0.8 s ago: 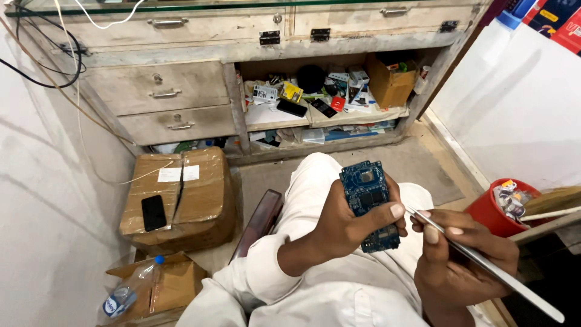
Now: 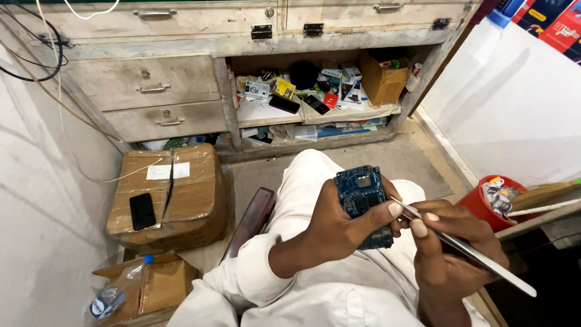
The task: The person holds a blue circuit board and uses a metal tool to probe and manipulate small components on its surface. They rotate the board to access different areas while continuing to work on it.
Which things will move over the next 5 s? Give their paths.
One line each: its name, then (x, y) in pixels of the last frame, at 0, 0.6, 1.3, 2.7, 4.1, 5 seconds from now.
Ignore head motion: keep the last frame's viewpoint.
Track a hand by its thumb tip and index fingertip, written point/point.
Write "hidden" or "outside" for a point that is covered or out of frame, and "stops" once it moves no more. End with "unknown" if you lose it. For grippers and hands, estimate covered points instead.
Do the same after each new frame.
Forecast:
blue circuit board: (364, 207) (370, 206) (368, 195) (340, 191) stops
metal tweezers: (460, 245) (467, 239) (459, 230) (432, 263) (422, 258) (426, 257)
left hand: (396, 206)/(397, 206) (399, 205)/(400, 206) (394, 193)/(394, 194) (346, 166)/(360, 185) (361, 180)/(366, 181) (340, 166)/(364, 181)
right hand: (420, 220)/(432, 222) (426, 218)/(439, 219) (429, 216)/(433, 217) (407, 243)/(426, 241) (392, 235)/(412, 233) (400, 237)/(410, 233)

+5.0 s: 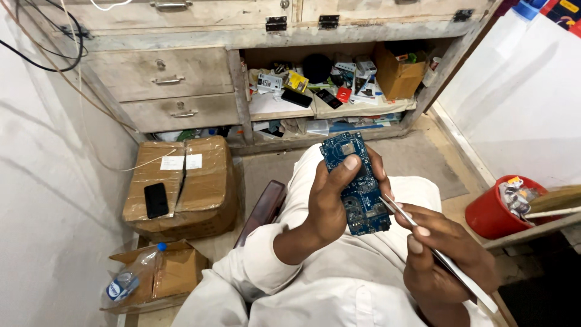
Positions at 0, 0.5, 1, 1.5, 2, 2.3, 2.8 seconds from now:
metal tweezers: (438, 252) (436, 246) (436, 248) (434, 257) (425, 256) (419, 258) (423, 246)
left hand: (353, 157)/(376, 173) (347, 154)/(374, 172) (345, 158)/(371, 179) (349, 161)/(378, 184) (345, 162)/(392, 195) (350, 160)/(395, 187) (352, 158)/(396, 182)
right hand: (412, 230)/(423, 227) (410, 224)/(416, 219) (409, 229)/(417, 225) (412, 230)/(417, 227) (407, 226)/(410, 225) (400, 230)/(403, 224) (403, 216)/(408, 215)

